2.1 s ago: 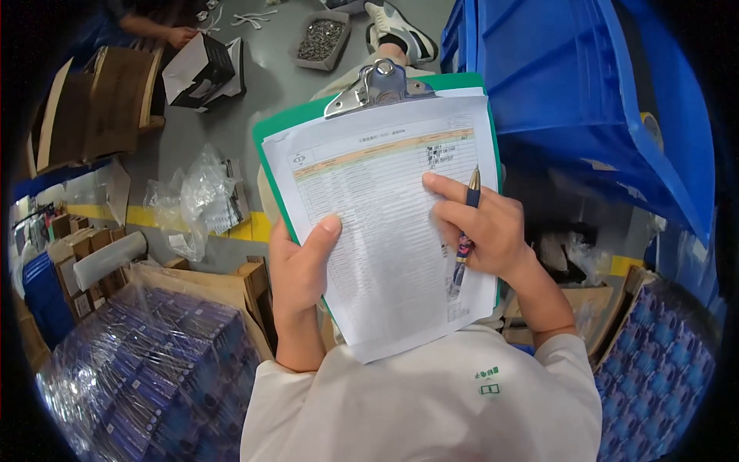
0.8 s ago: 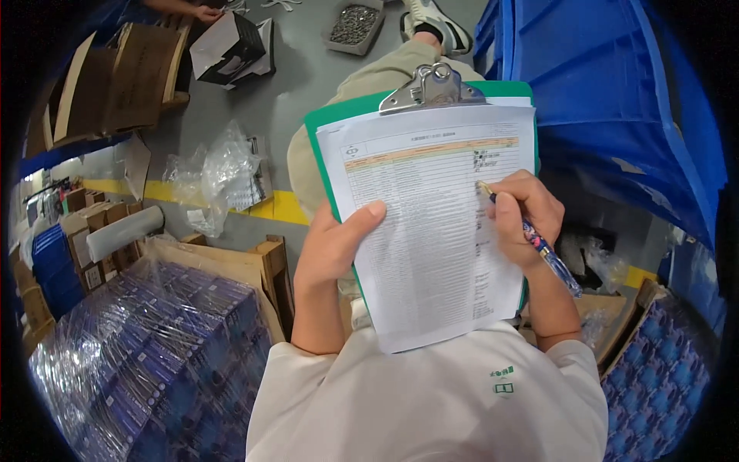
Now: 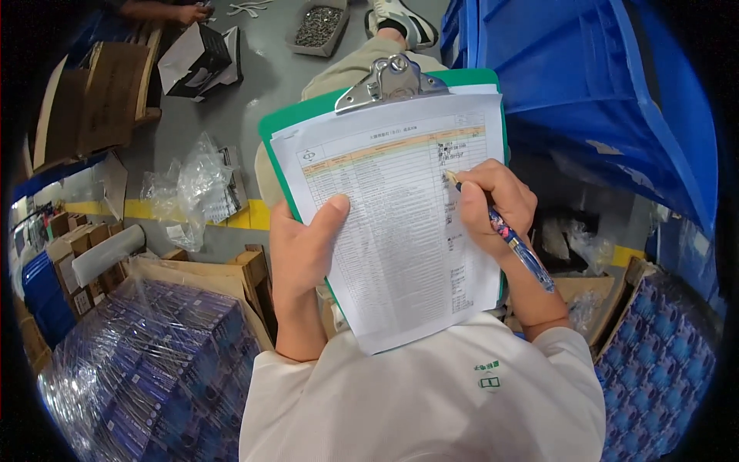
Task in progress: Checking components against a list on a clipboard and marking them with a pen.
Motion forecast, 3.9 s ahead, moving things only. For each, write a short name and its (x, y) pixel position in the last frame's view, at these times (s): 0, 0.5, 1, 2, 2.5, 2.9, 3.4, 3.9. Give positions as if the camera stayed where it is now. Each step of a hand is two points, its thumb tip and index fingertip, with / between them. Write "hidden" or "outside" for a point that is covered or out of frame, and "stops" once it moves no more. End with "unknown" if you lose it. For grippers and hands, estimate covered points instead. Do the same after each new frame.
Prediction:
green clipboard with checklist: (390, 204) (401, 218) (395, 206) (396, 209) (395, 214) (392, 208) (394, 209) hidden
right hand: (465, 185)/(466, 178) (470, 196)/(471, 191) (462, 187)/(462, 185) (461, 187)/(462, 182) (472, 187)/(470, 187) (465, 189)/(464, 186) (466, 186)/(463, 184) (467, 191)/(466, 193)

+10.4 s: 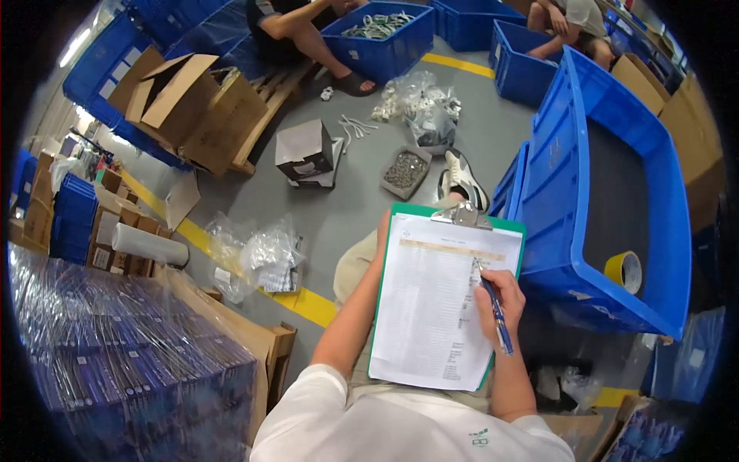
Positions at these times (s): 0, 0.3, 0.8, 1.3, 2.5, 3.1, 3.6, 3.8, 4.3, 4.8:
green clipboard with checklist: (443, 300) (446, 294) (457, 288) (451, 280) (450, 286) (452, 280) stops
blue patterned pen: (495, 307) (498, 302) (505, 308) (501, 323) (499, 352) (457, 332) (451, 324) (452, 322) (492, 315) (514, 314)
left hand: (402, 219)/(406, 216) (371, 295)/(398, 294) (411, 295)/(418, 291) (411, 279)/(419, 282) (413, 293)/(415, 278) (415, 299)/(416, 280) (408, 277)/(418, 270) (410, 272)/(418, 265) (418, 278)/(414, 262) (417, 281)/(408, 260)
right hand: (479, 288)/(486, 276) (482, 282)/(489, 268) (488, 290)/(494, 271) (484, 310)/(492, 285) (486, 340)/(480, 319) (454, 330)/(442, 310) (446, 319)/(438, 306) (445, 316)/(439, 304) (471, 308)/(479, 291) (498, 294)/(499, 272)

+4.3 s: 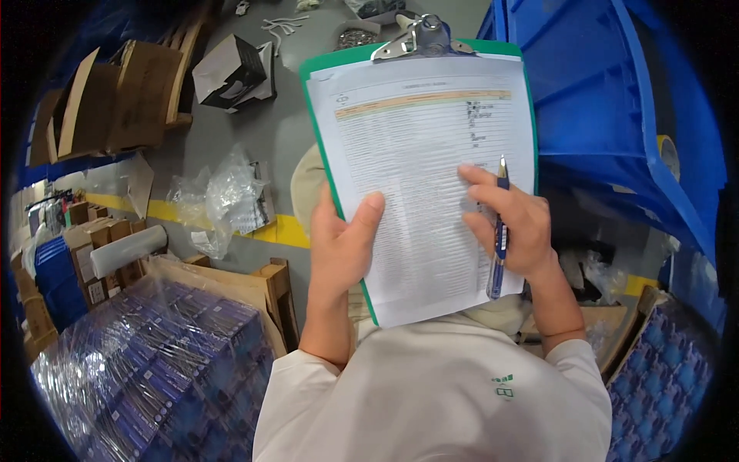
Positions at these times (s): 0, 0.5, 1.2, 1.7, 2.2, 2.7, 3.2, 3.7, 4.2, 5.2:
green clipboard with checklist: (427, 176) (425, 177) (425, 177) (425, 178) (424, 179) (423, 180) (424, 178) (423, 179) (423, 179) (387, 155)
blue patterned pen: (500, 226) (532, 226) (527, 225) (526, 224) (525, 224) (525, 223) (528, 223) (529, 225) (529, 236) (475, 218)
left hand: (376, 193)/(367, 169) (376, 197)/(358, 167) (376, 198)/(358, 168) (378, 197)/(359, 168) (376, 197)/(355, 166) (377, 198)/(357, 168) (375, 198)/(353, 167) (375, 200)/(354, 167) (362, 198)/(345, 168) (324, 160)/(329, 152)
right hand: (467, 217)/(474, 192) (504, 197)/(498, 161) (498, 181)/(494, 176) (495, 182)/(492, 177) (492, 182)/(489, 178) (492, 180)/(487, 178) (493, 179)/(493, 179) (496, 181)/(489, 179) (491, 196)/(490, 187) (442, 186)/(448, 160)

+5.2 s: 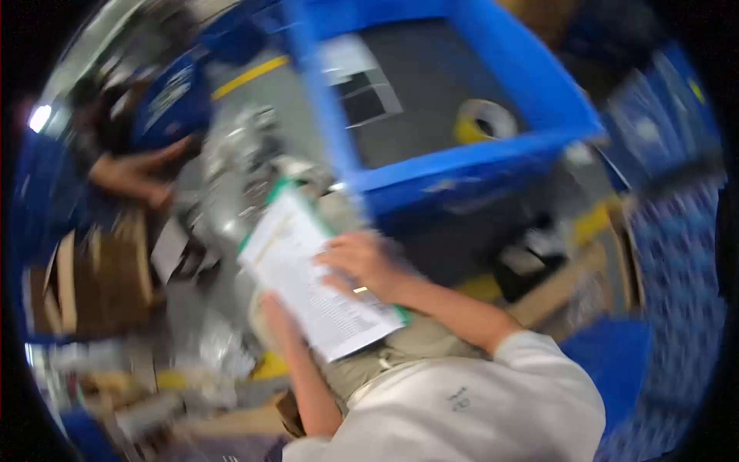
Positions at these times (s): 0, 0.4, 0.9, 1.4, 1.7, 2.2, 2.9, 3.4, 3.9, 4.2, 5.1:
green clipboard with checklist: (314, 275) (338, 268) (338, 266) (312, 293) stops
blue patterned pen: (360, 290) (369, 283) (368, 280) (374, 278) (376, 279) (379, 276) stops
left hand: (271, 299)/(274, 291) (290, 286)/(296, 283) (291, 281)/(295, 279) (262, 323)/(272, 308) (266, 330)/(270, 314) stops
right hand: (328, 282)/(319, 266) (346, 279)/(333, 265) (346, 273)/(330, 260) (353, 269)/(341, 257) (356, 273)/(345, 257) (360, 268)/(348, 254) stops

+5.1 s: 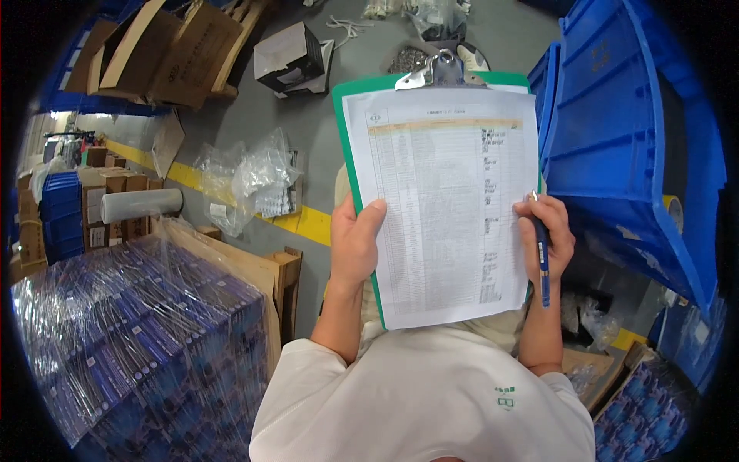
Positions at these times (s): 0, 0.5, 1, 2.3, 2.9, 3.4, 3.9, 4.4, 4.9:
green clipboard with checklist: (443, 199) (450, 206) (626, 188) (647, 195) stops
blue patterned pen: (543, 248) (536, 253) (700, 363) (691, 223) stops
left hand: (379, 202)/(390, 185) (377, 191)/(377, 172) (535, 111)/(530, 99) (183, 245)/(161, 229) (369, 238)/(366, 229) (372, 248)/(368, 252) (377, 121)/(392, 121) (458, 130)/(449, 126) (444, 118)/(423, 125)
right hand: (525, 222)/(530, 203) (520, 225)/(525, 210) (693, 359)/(704, 298) (546, 407)/(518, 408) (395, 281)/(395, 276) (400, 282)/(399, 273) (459, 284)/(456, 273) (491, 181)/(487, 171) (528, 262)/(537, 244)

